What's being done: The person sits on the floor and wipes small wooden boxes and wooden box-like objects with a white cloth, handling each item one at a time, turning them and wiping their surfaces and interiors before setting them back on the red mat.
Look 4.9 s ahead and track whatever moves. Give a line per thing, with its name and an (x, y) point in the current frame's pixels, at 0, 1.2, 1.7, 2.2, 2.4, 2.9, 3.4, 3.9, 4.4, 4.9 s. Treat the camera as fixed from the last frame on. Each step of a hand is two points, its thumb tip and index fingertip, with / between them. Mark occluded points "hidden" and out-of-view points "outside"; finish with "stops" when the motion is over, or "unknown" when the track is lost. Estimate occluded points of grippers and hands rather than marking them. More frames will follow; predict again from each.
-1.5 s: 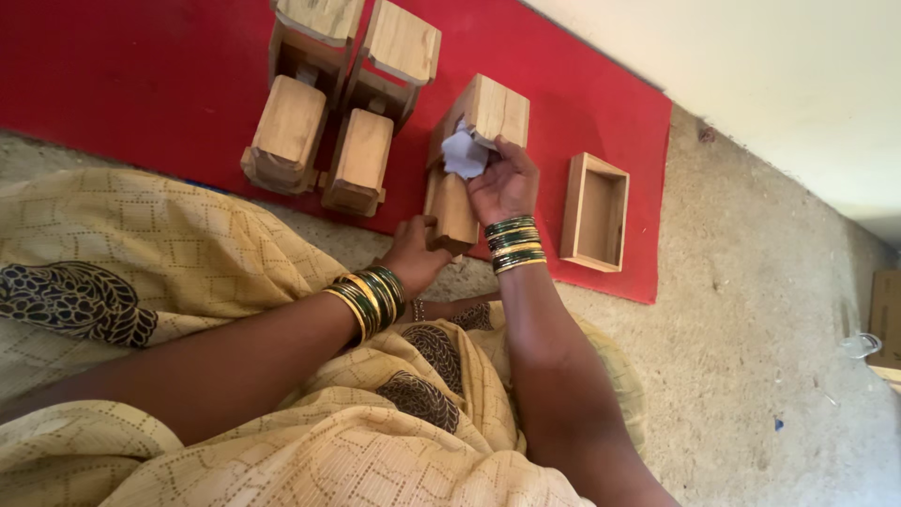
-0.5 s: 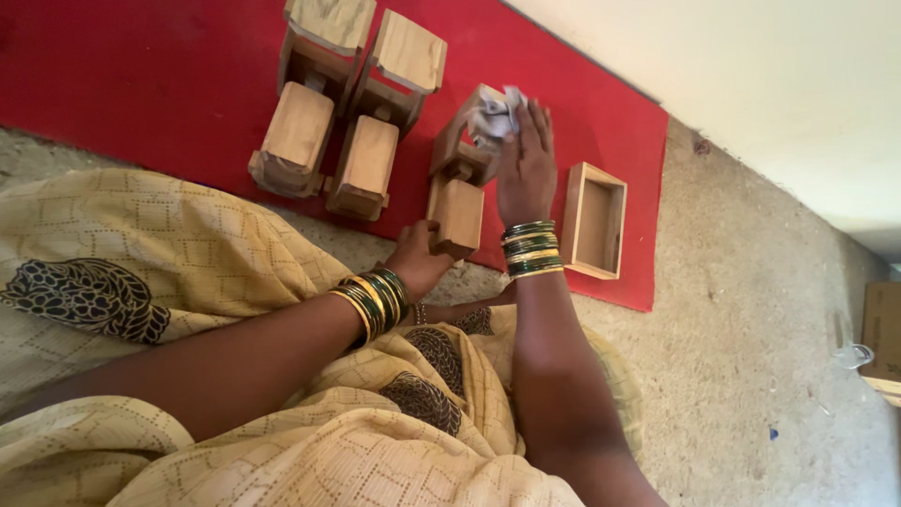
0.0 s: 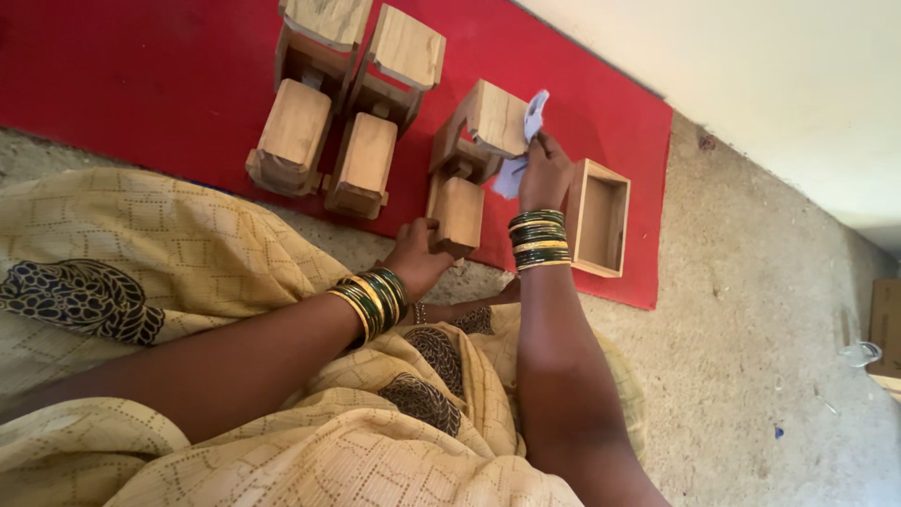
white cloth: (524, 144) (434, 258) (418, 246) (425, 255) (418, 249) (420, 141) (421, 146) (423, 152) stops
left hand: (451, 258)/(430, 221) (440, 243)/(420, 207) (417, 220)/(390, 172) (417, 223)/(410, 189) (401, 221)/(395, 183) (431, 143)/(428, 118) (439, 188)/(446, 151) (439, 200)/(441, 168) (441, 209)/(440, 171) (449, 202)/(440, 189)
right hand: (535, 136)/(531, 126) (449, 255)/(446, 240) (482, 259)/(485, 234) (461, 277)/(463, 251) (454, 281)/(456, 250) (433, 296)/(437, 251) (421, 314)/(417, 268) (416, 323)/(412, 279) (415, 327)/(409, 283) (415, 332)/(407, 285)

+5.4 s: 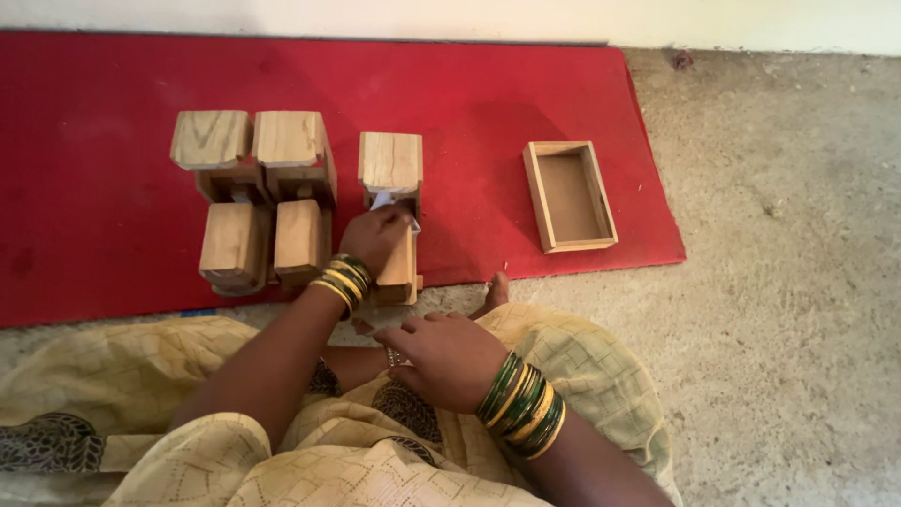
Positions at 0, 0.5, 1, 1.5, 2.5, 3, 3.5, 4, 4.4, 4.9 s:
wooden toy tractor: (391, 206) (391, 206) (391, 206) (391, 206) (390, 208) (383, 204) (395, 246) (401, 258) stops
white cloth: (387, 203) (344, 228) (364, 159) (365, 132) (481, 238) (477, 197) (446, 206) (436, 210) stops
left hand: (406, 217)/(408, 217) (367, 225)/(368, 239) (386, 196)/(377, 154) (351, 149)/(355, 145) (418, 244)/(358, 209) (411, 261)/(375, 210) (409, 283)/(403, 243) stops
right hand: (398, 376)/(379, 335) (391, 372)/(384, 343) (389, 375)/(372, 343) (387, 376)/(372, 347) (496, 225)/(491, 185) (506, 186)/(499, 166) (465, 210)/(453, 203) (448, 219)/(435, 207) (464, 206)/(456, 195) (446, 211)/(450, 197)

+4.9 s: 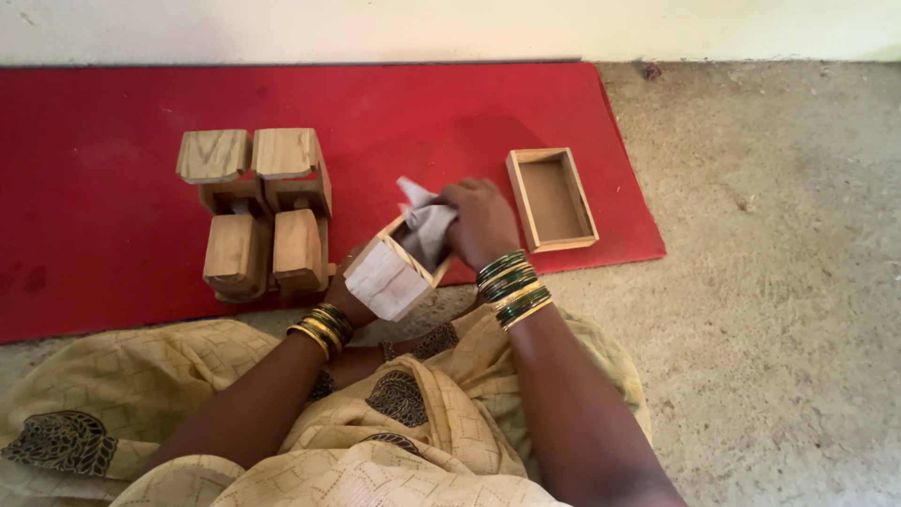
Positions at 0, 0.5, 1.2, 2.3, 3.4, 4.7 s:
wooden toy tractor: (396, 263) (396, 266) (424, 217) (455, 172) (528, 182) (528, 182)
shallow wooden tray: (552, 199) (552, 199) (552, 199) (577, 137) (322, 197) (366, 280)
white cloth: (425, 220) (412, 230) (597, 173) (600, 133) (369, 208) (405, 214)
left hand: (406, 285)/(402, 253) (408, 290)/(399, 252) (410, 278)/(385, 224) (452, 227)/(430, 191) (331, 262)/(353, 244) (316, 285)/(359, 284)
right hand: (435, 216)/(438, 203) (420, 250)/(397, 239) (627, 146)/(616, 140) (588, 129)/(577, 138) (360, 230)/(357, 220) (391, 266)/(386, 244)

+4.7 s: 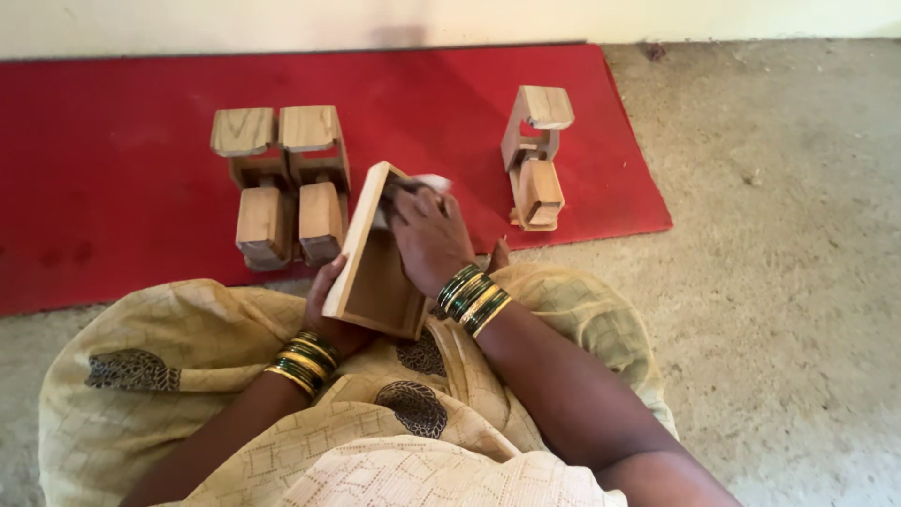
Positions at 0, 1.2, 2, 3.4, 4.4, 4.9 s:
shallow wooden tray: (383, 253) (379, 245) (387, 249) (377, 230) (388, 218) (397, 231)
white cloth: (420, 189) (400, 207) (393, 194) (336, 280) (466, 167) (433, 179)
left hand: (337, 256)/(377, 257) (330, 251)/(379, 245) (339, 257)/(378, 257) (324, 249)/(366, 255) (333, 250)/(355, 243) (342, 251)/(366, 242)
right hand: (407, 238)/(402, 218) (423, 231)/(409, 211) (399, 247)/(384, 206) (348, 334)/(353, 291) (487, 144)/(485, 174) (426, 182)/(428, 139)

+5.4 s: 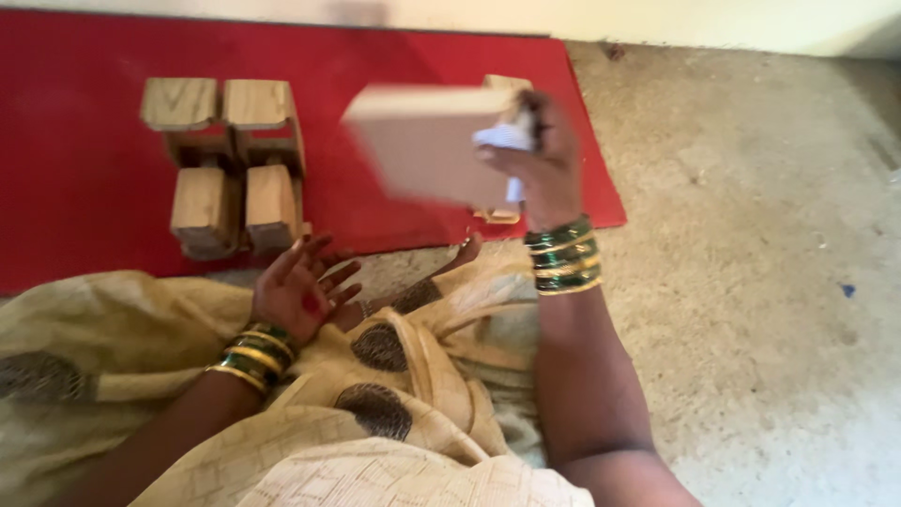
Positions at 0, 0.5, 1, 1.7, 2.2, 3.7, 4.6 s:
wooden toy tractor: (503, 87) (503, 87) (503, 87) (503, 87) (488, 125) (504, 151) (504, 151)
wooden toy tractor: (268, 162) (268, 162) (268, 162) (268, 162) (268, 162) (270, 161) (345, 159)
shallow wooden tray: (434, 145) (578, 120) (561, 154) (550, 167) stops
white cloth: (507, 144) (591, 153) (550, 194) (549, 209) hidden (417, 219) (392, 199)
left hand: (296, 240)/(330, 239) (329, 245)/(360, 245) (334, 249)/(363, 247) (340, 248)/(369, 251) (343, 249)/(369, 250) (313, 226)/(268, 198) (377, 239)/(336, 193)
right hand: (483, 153)/(510, 94) (575, 159)/(598, 120) (545, 188)/(550, 182) (554, 205)/(546, 208) (488, 198)/(510, 147) (414, 221)/(411, 223) (410, 196)/(401, 192)

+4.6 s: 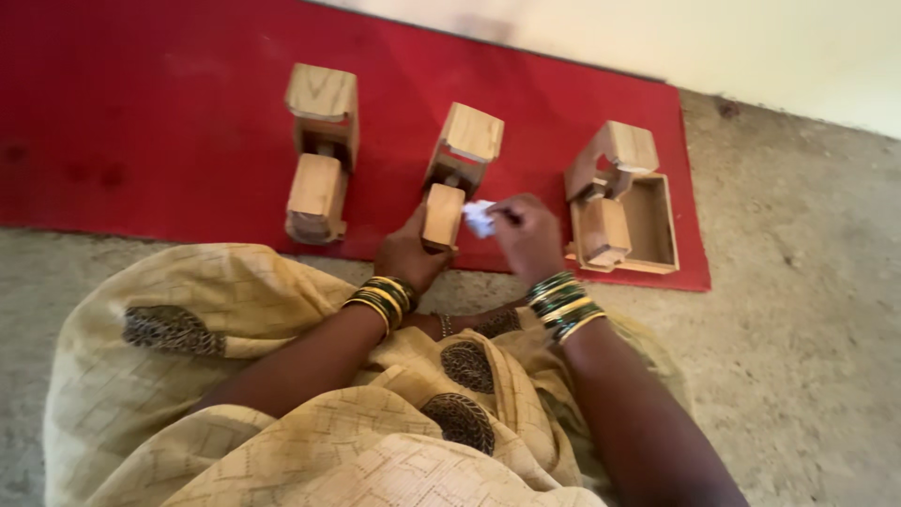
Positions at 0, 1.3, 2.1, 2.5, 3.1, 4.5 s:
white cloth: (480, 217) (475, 215) (428, 254) (403, 191) (396, 272) (448, 191)
left hand: (456, 253)/(425, 199) (445, 253)/(432, 202) (423, 263)/(422, 254) (415, 210)/(416, 199) (410, 230)/(406, 241) (450, 204)/(458, 202)
right hand: (499, 218)/(491, 213) (466, 224)/(465, 209) (453, 261)/(450, 247) (456, 244)/(462, 237) (451, 248)/(453, 244) (441, 264)/(455, 270)

